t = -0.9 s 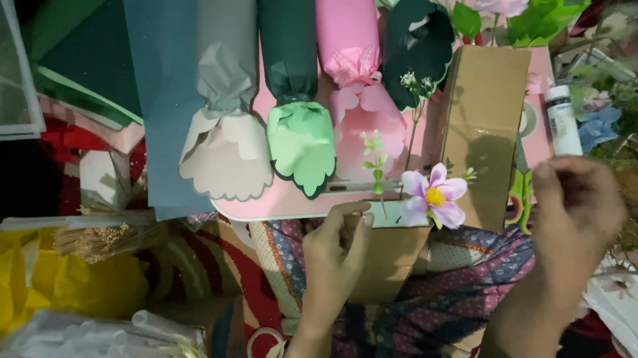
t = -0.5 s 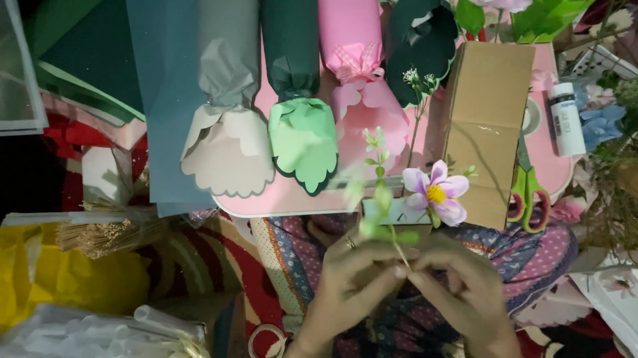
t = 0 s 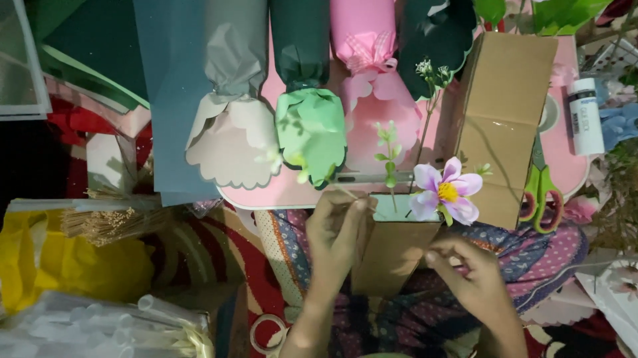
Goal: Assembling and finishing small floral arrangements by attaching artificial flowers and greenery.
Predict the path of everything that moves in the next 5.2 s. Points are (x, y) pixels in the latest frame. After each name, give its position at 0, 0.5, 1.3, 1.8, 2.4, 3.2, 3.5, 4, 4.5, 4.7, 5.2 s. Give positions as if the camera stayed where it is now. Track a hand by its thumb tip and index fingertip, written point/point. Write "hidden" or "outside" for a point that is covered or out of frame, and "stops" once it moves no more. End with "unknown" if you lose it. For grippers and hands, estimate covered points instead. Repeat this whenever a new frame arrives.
cardboard box with foam and purple flower: (395, 251) (395, 248) (390, 248) (390, 247) (391, 249) (404, 248) (404, 248) (404, 248) (416, 273) (525, 228) (546, 134)
green leafy sprig: (304, 173) (340, 170) (346, 166) (348, 172) (354, 181) (353, 210) (453, 221) (568, 86) (529, 69) hidden hidden
left hand: (361, 203)/(364, 205) (373, 202)/(373, 203) (371, 204)/(374, 201) (371, 208)/(374, 205) (373, 210)/(376, 211) (384, 233)/(377, 237) (468, 263)/(454, 264) (375, 256)/(360, 246) (401, 283)/(386, 228) (479, 228)/(472, 185) (544, 101)/(497, 110)
right hand: (429, 259)/(425, 256) (419, 256)/(433, 233) (405, 249)/(415, 229) (404, 249)/(414, 231) (404, 249)/(414, 234) (425, 262)/(435, 252) (447, 281)/(448, 261) (563, 163)/(564, 163) (567, 166)/(567, 153) (597, 171)/(590, 162) (565, 174)/(577, 154)

